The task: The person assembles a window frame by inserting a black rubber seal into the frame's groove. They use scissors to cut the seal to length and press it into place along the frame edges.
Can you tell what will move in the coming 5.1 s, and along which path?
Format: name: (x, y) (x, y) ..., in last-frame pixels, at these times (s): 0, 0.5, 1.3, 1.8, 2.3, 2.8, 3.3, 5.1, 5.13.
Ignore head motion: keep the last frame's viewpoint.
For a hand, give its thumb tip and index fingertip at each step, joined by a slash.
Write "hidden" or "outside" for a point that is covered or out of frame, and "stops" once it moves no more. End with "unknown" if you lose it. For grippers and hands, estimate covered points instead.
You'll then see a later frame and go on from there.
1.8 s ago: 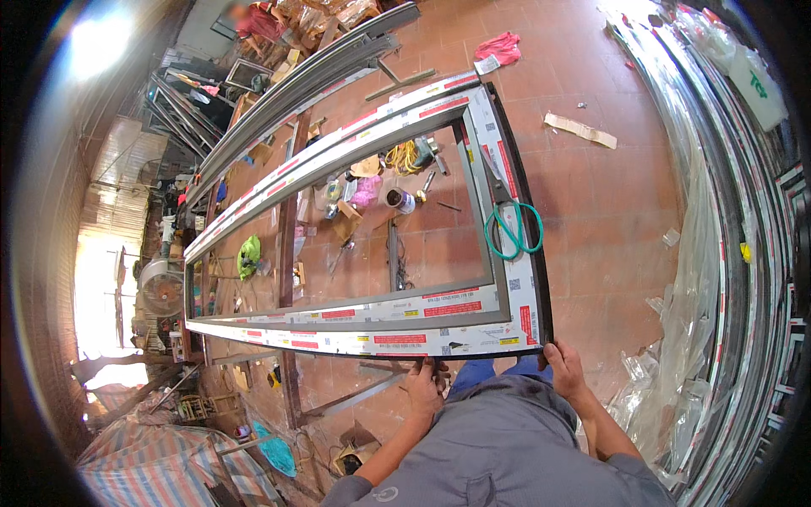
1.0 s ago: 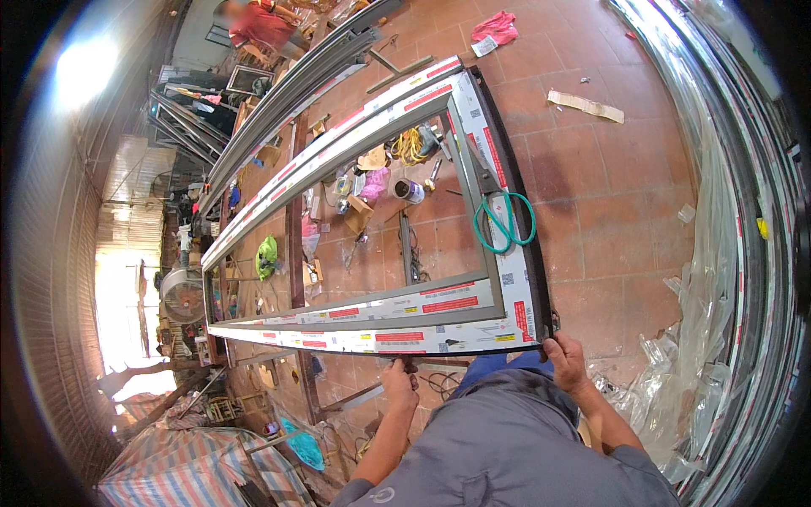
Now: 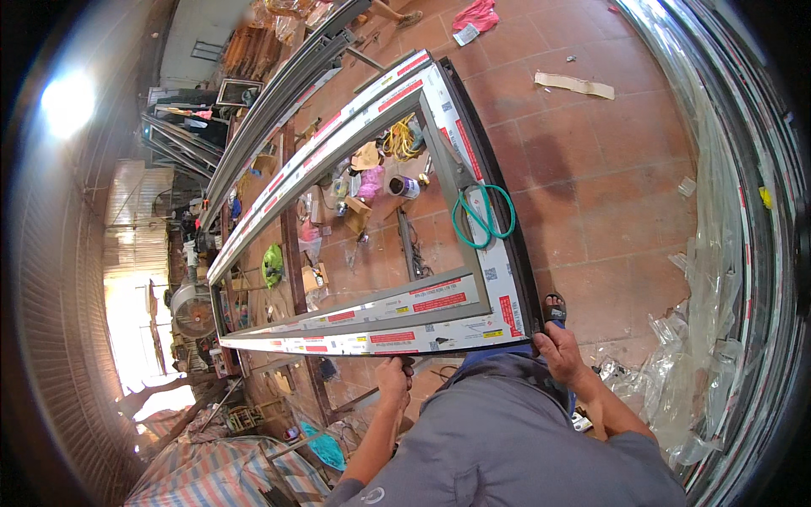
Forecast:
green-handled scissors: (473, 190) (473, 190) (404, 309) (300, 360) (294, 354) (274, 346) (254, 344) (256, 348) (255, 351)
long black rubber seal: (361, 356) (357, 356) (287, 282) (287, 282) (287, 282) (287, 282) (287, 282) (228, 345) (229, 346)
left hand: (399, 358)/(410, 359) (409, 352)/(421, 356) (411, 409)/(420, 407) (388, 457)/(398, 457) (378, 474)/(384, 476) (343, 460)/(346, 462) (290, 425)/(295, 426) (228, 346)/(230, 345) (228, 346)/(230, 345)
right hand: (537, 336)/(538, 344) (493, 231)/(500, 195) (375, 295)/(365, 276) (301, 370)/(297, 355) (297, 360)/(290, 346) (280, 353)/(276, 347) (253, 346)/(253, 339) (256, 348)/(262, 351) (256, 348)/(261, 351)

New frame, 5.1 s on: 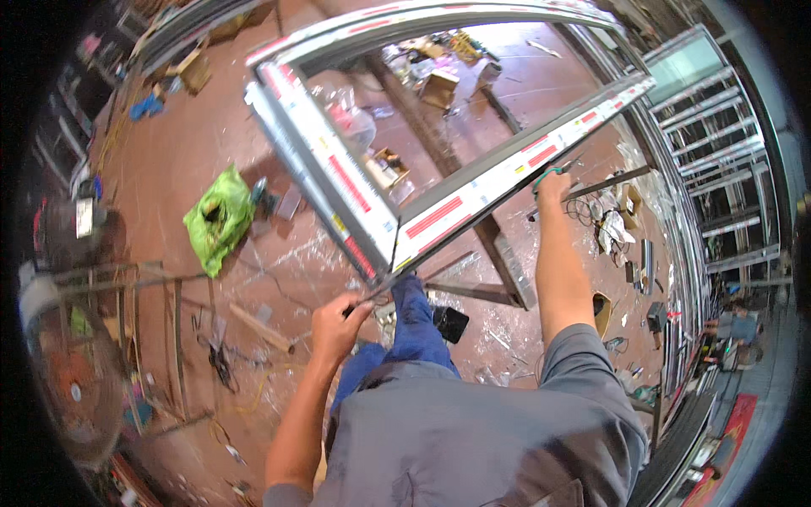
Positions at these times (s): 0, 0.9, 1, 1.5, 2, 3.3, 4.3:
green-handled scissors: (554, 172) (541, 131) (546, 137) stops
long black rubber seal: (482, 215) (511, 186) (532, 175) (542, 170) (539, 173) (534, 173) (502, 206)
left hand: (367, 307)/(362, 305) (362, 303)/(361, 301) (363, 303)/(361, 302) (359, 301)/(358, 305) (361, 302)/(357, 306) (375, 285)/(370, 295) (389, 279)/(388, 285)
right hand: (550, 167)/(551, 176) (546, 138)/(553, 148) (563, 148)/(562, 156) (560, 154)/(562, 160) (562, 154)/(562, 160) (538, 185)/(539, 184) (434, 269)/(441, 248)

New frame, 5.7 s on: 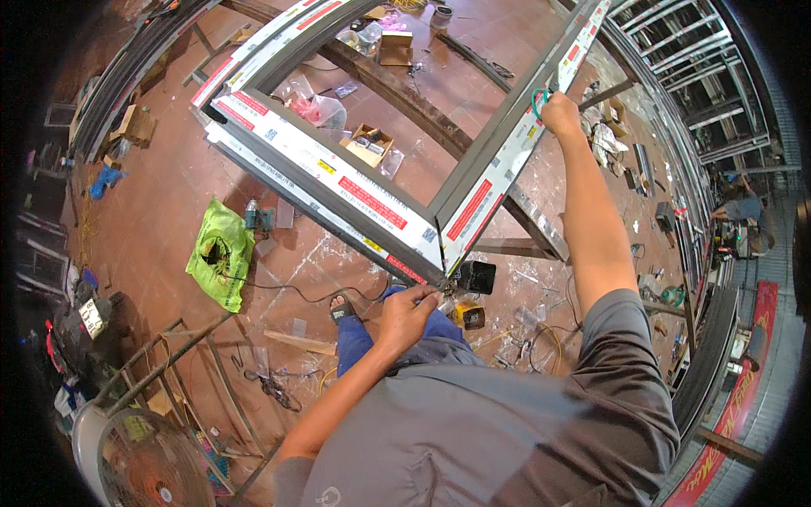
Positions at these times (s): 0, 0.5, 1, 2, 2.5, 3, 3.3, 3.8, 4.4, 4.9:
green-handled scissors: (546, 94) (529, 305) (439, 354) (439, 346) (432, 345) (382, 342) (343, 344) (354, 346) (376, 345) (421, 340)
long black rubber seal: (526, 165) (509, 184) (509, 196) (511, 199) (514, 194) (521, 185) (521, 185) (528, 194) (585, 230) (585, 230)
left hand: (437, 297)/(433, 293) (439, 291)/(438, 292) (428, 291)/(429, 292) (427, 291)/(424, 285) (425, 288)/(425, 286) (378, 304)/(383, 325) (326, 307)/(335, 326) (339, 313)/(351, 332) (370, 316)/(376, 330) (432, 337)/(429, 328)
right hand: (539, 100)/(551, 100) (506, 308)/(511, 289) (434, 364)/(428, 363) (433, 355)/(427, 361) (418, 357)/(427, 356) (443, 330)/(446, 320) (438, 291)/(446, 291) (444, 276)/(437, 288) (396, 364)/(399, 332) (410, 363)/(420, 327)

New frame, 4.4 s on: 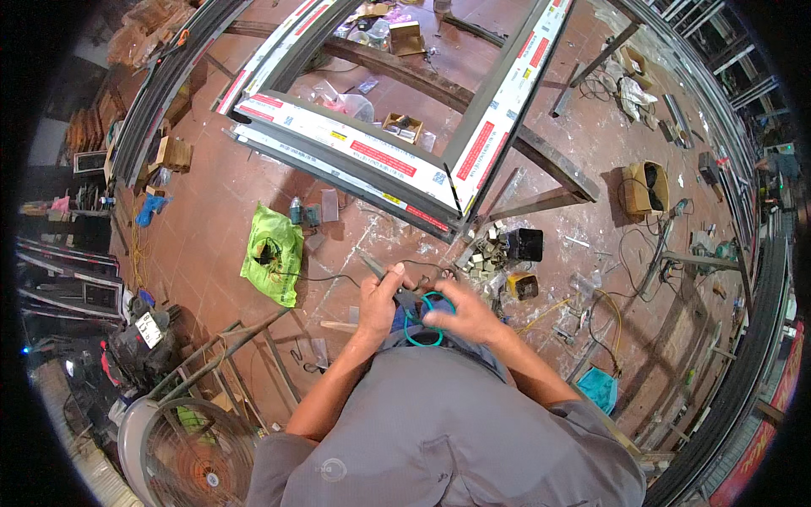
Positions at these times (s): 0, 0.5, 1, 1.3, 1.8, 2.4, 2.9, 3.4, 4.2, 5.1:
green-handled scissors: (408, 299) (453, 291) (470, 268) (477, 269) (457, 284) (551, 263) (535, 263) (507, 259) (494, 249) (498, 236)
short black rubber seal strip: hidden (437, 271) (436, 273) (429, 282) (432, 272) (364, 243) (337, 197) (339, 183) (346, 190) (348, 189)
left hand: (398, 268)/(407, 284) (454, 278)/(454, 271) (444, 274)/(447, 265) (426, 269)/(430, 266) (424, 266)/(431, 266) (209, 193)/(213, 192) (240, 144)/(243, 148) (250, 124)/(252, 128) stops
right hand: (427, 316)/(432, 286) (442, 315)/(449, 275) (453, 300)/(447, 272) (459, 292)/(459, 266) (437, 304)/(439, 273) (529, 279)/(538, 257) (511, 274)/(524, 253) (490, 255)/(504, 238) (472, 250)/(492, 235) (476, 247)/(494, 226)

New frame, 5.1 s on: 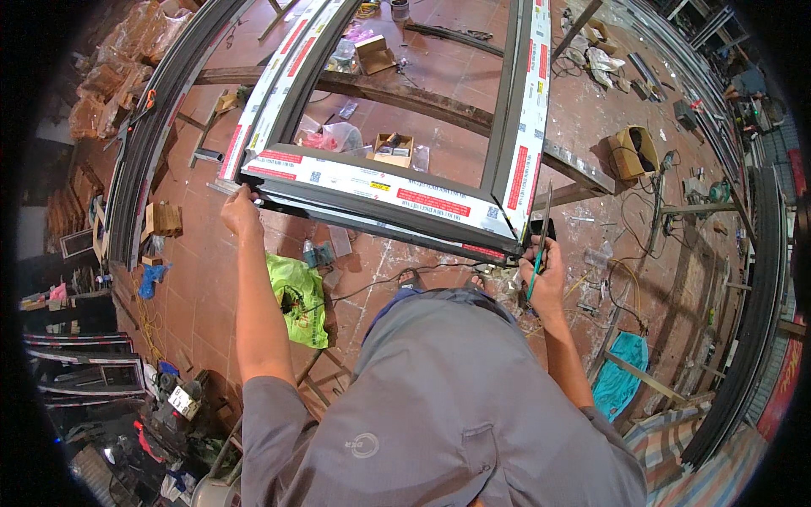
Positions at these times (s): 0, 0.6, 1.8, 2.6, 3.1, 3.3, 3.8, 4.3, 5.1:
green-handled scissors: (541, 248) (544, 272) (546, 326) (550, 326) (548, 327) (542, 326) (549, 326) (547, 328) (540, 307)
short black rubber seal strip: (387, 234) (442, 275) (531, 336) (534, 330) (535, 327) (532, 326) (536, 325) (534, 326) (531, 309)
left hand: (245, 185)/(248, 187) (297, 262)/(295, 263) (516, 296)/(516, 303) (519, 299)/(520, 302) (523, 299)/(519, 302) (523, 301)/(521, 304) (528, 300)/(525, 304) (525, 305)/(522, 309) (522, 302)/(518, 305)
right hand: (524, 262)/(535, 240) (517, 296)/(528, 263) (550, 330)/(535, 340) (562, 327)/(535, 337) (553, 335)/(536, 333) (546, 338)/(532, 330) (550, 340)/(539, 330) (548, 342)/(537, 333) (545, 318)/(551, 319)

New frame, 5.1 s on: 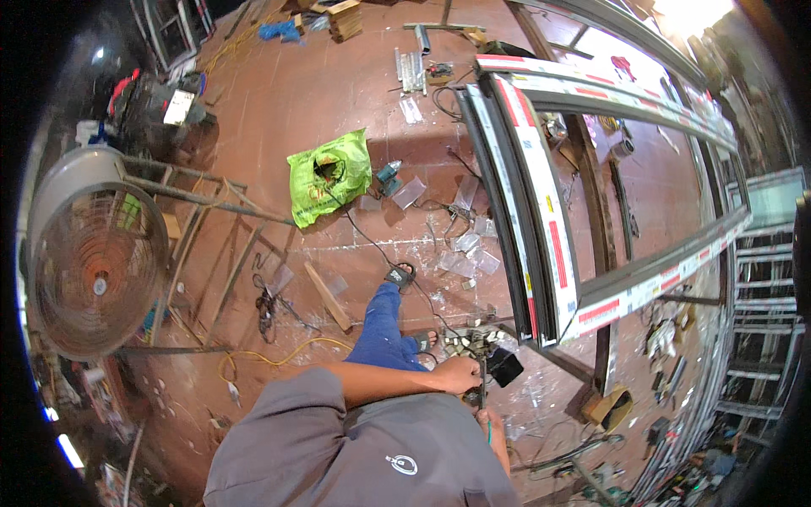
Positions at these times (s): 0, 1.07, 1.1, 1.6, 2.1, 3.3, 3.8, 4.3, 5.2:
green-handled scissors: (484, 399) (474, 339) (476, 335) (547, 91) (533, 91) stops
short black rubber seal strip: (476, 393) (461, 331) (460, 321) (441, 273) (481, 237) (553, 312) (539, 355) (522, 362) (524, 358)
window frame with white protective tape: (678, 273) (678, 273) (678, 273) (678, 273) (678, 273) (666, 283) (649, 299) (641, 300) (641, 300)
left hand: (479, 381)/(471, 380) (453, 313)/(447, 314) (449, 310)/(443, 311) (443, 278)/(441, 274) (473, 222)/(474, 220) (521, 250)/(559, 213) (515, 267)/(551, 236) (493, 348)/(480, 350) (501, 369)/(488, 371)
right hand: (479, 410)/(474, 416) (459, 357)/(475, 348) (459, 349)/(478, 338) (542, 100)/(556, 90) (491, 246)/(482, 245) (559, 329)/(553, 330) (542, 367)/(524, 364) (502, 371)/(505, 374) (513, 368)/(503, 369)

